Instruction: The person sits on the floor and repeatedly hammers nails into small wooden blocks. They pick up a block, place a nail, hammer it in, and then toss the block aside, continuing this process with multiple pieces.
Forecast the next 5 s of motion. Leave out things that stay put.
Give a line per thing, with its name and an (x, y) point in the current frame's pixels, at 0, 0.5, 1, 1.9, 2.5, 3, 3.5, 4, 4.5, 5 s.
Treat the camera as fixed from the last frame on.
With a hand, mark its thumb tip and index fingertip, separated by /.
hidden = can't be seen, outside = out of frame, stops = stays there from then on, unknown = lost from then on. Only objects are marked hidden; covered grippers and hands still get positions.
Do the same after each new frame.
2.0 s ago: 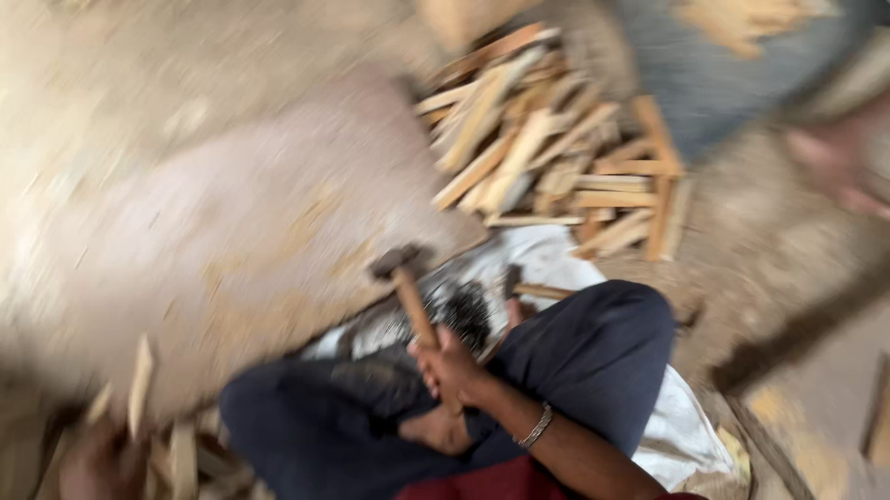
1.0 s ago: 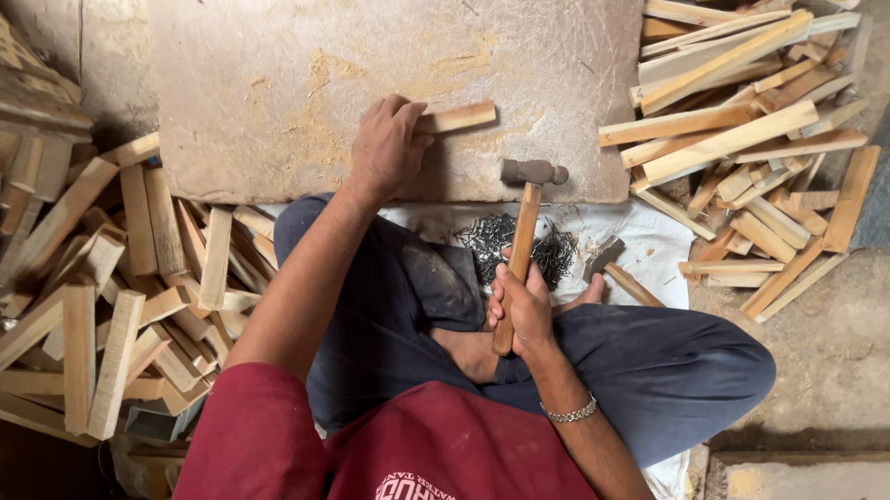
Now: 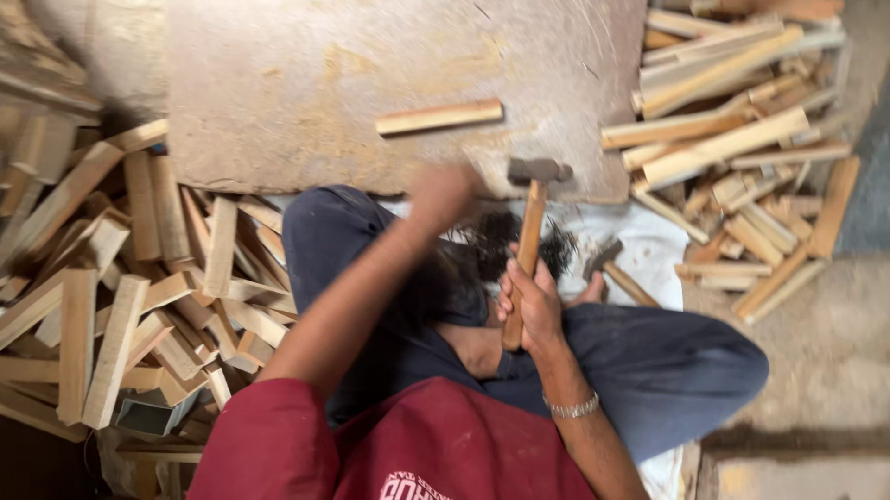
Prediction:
ball-peen hammer with wooden handle: (530, 236) (529, 238) (526, 238) (513, 238) (516, 240) (545, 187) (534, 214) (530, 232) (528, 232) (514, 153)
pale wooden block with reddish edge: (439, 117) (449, 144) (455, 132) (414, 116) stops
left hand: (466, 186)/(460, 180) (424, 174)/(416, 150) (438, 145)/(438, 137) (451, 249)/(454, 239) (480, 266)/(482, 253) (497, 243)/(495, 234) (462, 148)/(465, 149) (453, 104)/(459, 102) (465, 110)/(466, 106) (468, 116)/(449, 63)
right hand: (514, 263)/(511, 247) (512, 264)/(509, 249) (508, 268)/(509, 253) (499, 264)/(491, 242) (502, 266)/(496, 244) (517, 220)/(537, 206) (513, 239)/(515, 221) (523, 263)/(513, 240) (513, 271)/(520, 244) (502, 220)/(529, 170)

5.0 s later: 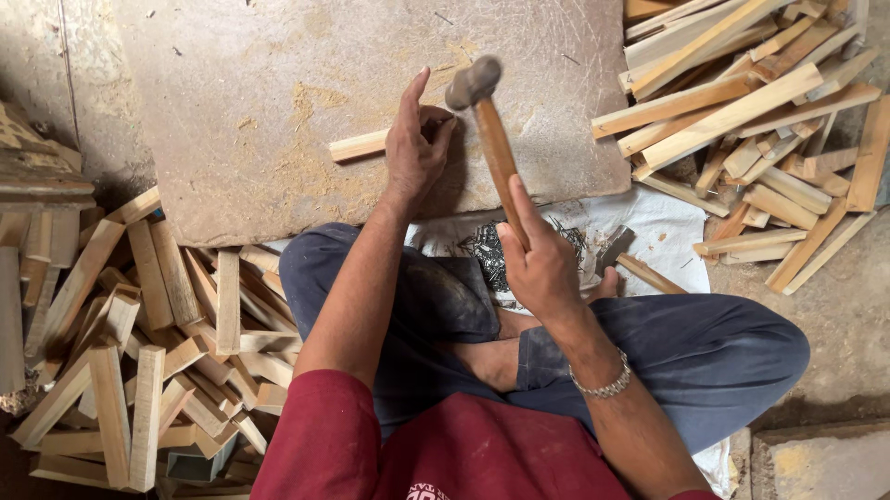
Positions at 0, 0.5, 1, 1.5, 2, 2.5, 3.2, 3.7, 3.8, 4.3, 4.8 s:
ball-peen hammer with wooden handle: (499, 160) (497, 160) (495, 155) (523, 230) (518, 234) (518, 230) (513, 170) (548, 217) (547, 218) (540, 220) (538, 221)
pale wooden block with reddish edge: (384, 140) (384, 140) (384, 140) (379, 138) (398, 114) (431, 132) (403, 143) stops
left hand: (451, 121)/(421, 73) (438, 122)/(407, 70) (424, 132)/(404, 69) (451, 130)/(444, 88) (355, 86)/(333, 84) (404, 131)/(407, 121) (514, 251)/(511, 245) (524, 246)/(512, 240) (514, 230)/(504, 230) (458, 191)/(457, 189) (446, 106)/(453, 100)
right hand: (498, 229)/(518, 175) (496, 224)/(513, 173) (494, 220)/(510, 175) (518, 269)/(540, 223) (506, 269)/(530, 226) (513, 263)/(531, 224) (507, 223)/(528, 169) (535, 263)/(560, 211) (535, 262)/(559, 212) (527, 267)/(550, 215) (526, 270)/(548, 222)

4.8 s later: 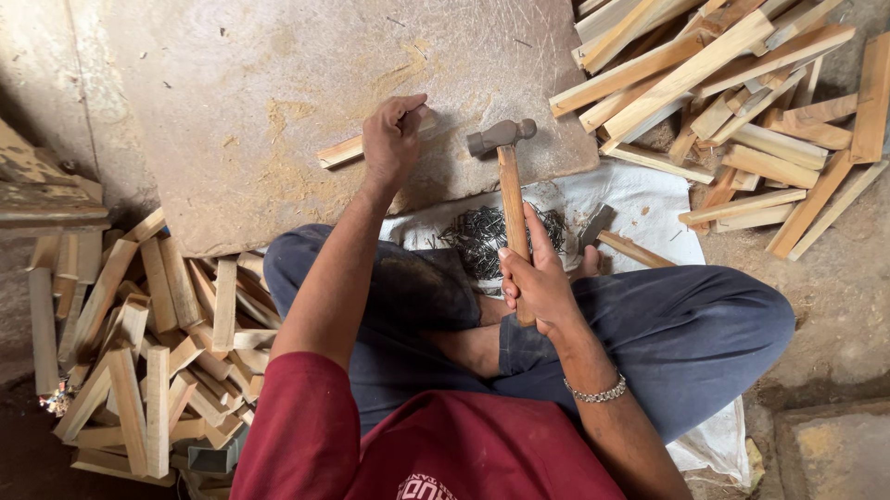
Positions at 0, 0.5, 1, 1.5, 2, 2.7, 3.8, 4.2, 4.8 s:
ball-peen hammer with wooden handle: (512, 206) (515, 206) (479, 134) (518, 138) (501, 211) (495, 222) (515, 208) (511, 209) (512, 215)
pale wooden block with reddish edge: (360, 144) (360, 144) (360, 144) (360, 144) (360, 144) outside hidden hidden hidden
pale wooden block: hidden hidden hidden hidden hidden hidden hidden (158, 214) (409, 124)
left hand: (417, 105)/(424, 98) (429, 110)/(432, 106) (448, 114)/(409, 66) (423, 119)/(387, 64) (424, 116)/(397, 63) (608, 23)/outside (178, 264)/(125, 257) (175, 232)/(148, 232) (412, 139)/(406, 126)
right hand: (502, 254)/(525, 205) (505, 258)/(529, 209) (480, 211)/(493, 156) (493, 210)/(515, 172) (494, 253)/(520, 200) (481, 264)/(505, 219) (506, 251)/(530, 204) (499, 254)/(526, 206) (500, 257)/(526, 211)

